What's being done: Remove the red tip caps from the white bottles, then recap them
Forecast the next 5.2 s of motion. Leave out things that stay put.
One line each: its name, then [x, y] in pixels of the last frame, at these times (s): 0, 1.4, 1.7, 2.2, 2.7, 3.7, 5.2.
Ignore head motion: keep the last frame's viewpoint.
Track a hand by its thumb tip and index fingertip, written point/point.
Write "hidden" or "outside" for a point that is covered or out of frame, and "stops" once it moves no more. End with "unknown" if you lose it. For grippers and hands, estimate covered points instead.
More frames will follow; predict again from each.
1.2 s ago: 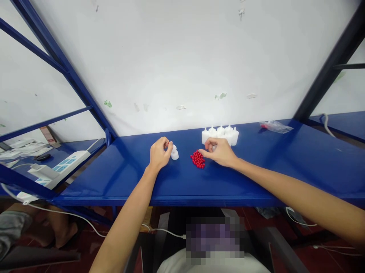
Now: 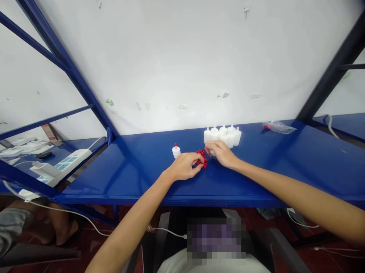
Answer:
small white nozzle bottle: [176, 152] [178, 154] [180, 148] [180, 149] [179, 144] stops
small white nozzle bottle: hidden hidden hidden hidden hidden [223, 140] [213, 146]
left hand: [201, 165]/[202, 165] [173, 143]/[172, 147] [177, 145]/[174, 148] [177, 146]/[176, 149] [188, 159]/[183, 164] [179, 130]/[178, 131] [191, 157]/[194, 156]
right hand: [207, 144]/[210, 155] [207, 148]/[214, 157] [210, 149]/[209, 152] [210, 150]/[206, 148] [208, 140]/[207, 139] [224, 128]/[227, 132] [206, 147]/[207, 150]

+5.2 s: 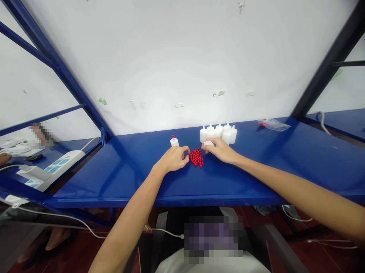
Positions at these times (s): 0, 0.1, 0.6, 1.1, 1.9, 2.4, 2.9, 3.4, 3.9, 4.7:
small white nozzle bottle: [209, 145] [208, 146] [206, 148] [206, 148] [204, 150] [206, 152] [209, 149] stops
left hand: [187, 157]/[190, 156] [188, 157]/[190, 156] [186, 154]/[189, 151] [181, 158]/[179, 160] [196, 151]/[201, 151] [202, 155]/[206, 150] [182, 143]/[181, 142] [178, 146]/[178, 140] [189, 154]/[195, 150] [190, 156]/[193, 154]
right hand: [202, 146]/[203, 149] [202, 148]/[200, 147] [200, 149]/[200, 151] [200, 149]/[199, 150] [197, 152]/[200, 154] [198, 151]/[202, 159] [199, 146]/[205, 155] [205, 141]/[204, 150] [204, 141]/[204, 148] [203, 142]/[206, 153]

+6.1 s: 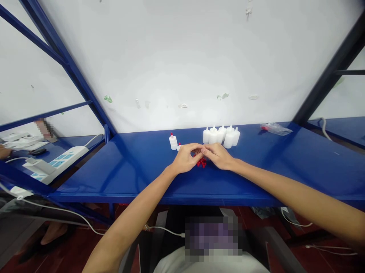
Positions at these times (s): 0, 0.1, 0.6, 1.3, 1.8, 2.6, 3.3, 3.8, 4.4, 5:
small white nozzle bottle: [208, 152] [207, 151] [215, 148] [210, 150] [180, 147] [180, 146] [180, 143] stops
left hand: [205, 153]/[207, 151] [201, 148]/[202, 147] [178, 142]/[179, 141] [198, 146]/[199, 143] [205, 153]/[211, 148] [177, 137]/[177, 137] [188, 151]/[191, 149] [192, 159]/[194, 157] [203, 152]/[205, 151] [204, 155]/[206, 153]
right hand: [201, 150]/[204, 157] [201, 148]/[204, 154] [205, 148]/[209, 150] [206, 145]/[209, 155] [205, 150]/[201, 156] [208, 142]/[214, 154] [211, 142]/[209, 144] [207, 145]/[207, 149] [203, 149]/[205, 154] [204, 151]/[206, 155]

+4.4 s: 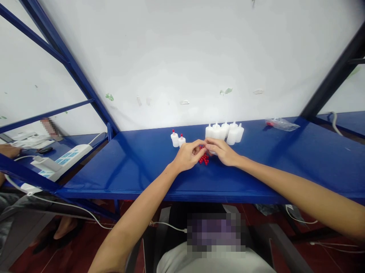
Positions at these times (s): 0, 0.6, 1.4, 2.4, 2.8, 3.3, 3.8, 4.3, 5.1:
left hand: [205, 149]/[207, 147] [206, 152]/[208, 150] [201, 141]/[200, 140] [193, 144]/[195, 144] [195, 149]/[198, 149] [195, 149]/[197, 150] [196, 150]/[197, 151] [196, 150]/[198, 151] [195, 150]/[202, 145]
right hand: [205, 146]/[207, 151] [206, 148]/[208, 152] [206, 144]/[206, 148] [224, 129]/[221, 131] [232, 118]/[233, 115] [226, 124]/[233, 121] [225, 127]/[232, 125] [238, 116]/[240, 120] [226, 128]/[229, 129]

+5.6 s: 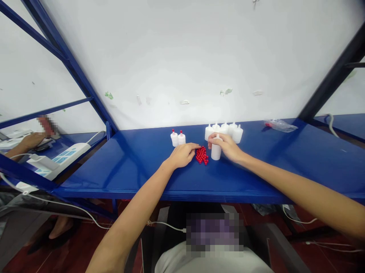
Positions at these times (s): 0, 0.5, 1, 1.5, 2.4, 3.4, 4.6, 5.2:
small white nozzle bottle: [216, 149] [219, 149] [220, 146] [219, 144] [213, 144] [210, 145] [213, 147] [209, 146]
left hand: [194, 150]/[202, 148] [196, 148]/[203, 147] [193, 150]/[205, 148] [194, 150]/[201, 149] [198, 144]/[201, 144] [205, 145]/[208, 145] [187, 139]/[190, 136] [203, 144]/[206, 143]
right hand: [210, 139]/[210, 143] [209, 140]/[210, 143] [209, 139]/[212, 147] [209, 139]/[210, 141] [203, 146]/[208, 146] [203, 142]/[212, 152] [207, 138]/[208, 147] [203, 142]/[208, 151]

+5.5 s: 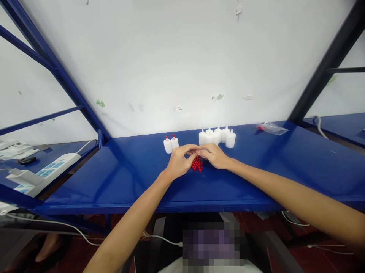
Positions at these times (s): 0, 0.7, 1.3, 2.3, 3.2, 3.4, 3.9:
small white nozzle bottle: [204, 152] [205, 152] [205, 153] hidden [182, 150] stops
left hand: [197, 153]/[201, 149] [176, 142]/[180, 140] [186, 146]/[192, 141] [199, 156]/[202, 154] [180, 143]/[181, 142] [183, 146]/[185, 143] [189, 159]/[193, 159]
right hand: [196, 150]/[200, 158] [200, 143]/[203, 155] [199, 145]/[201, 154] [198, 153]/[201, 158] [199, 149]/[199, 154] stops

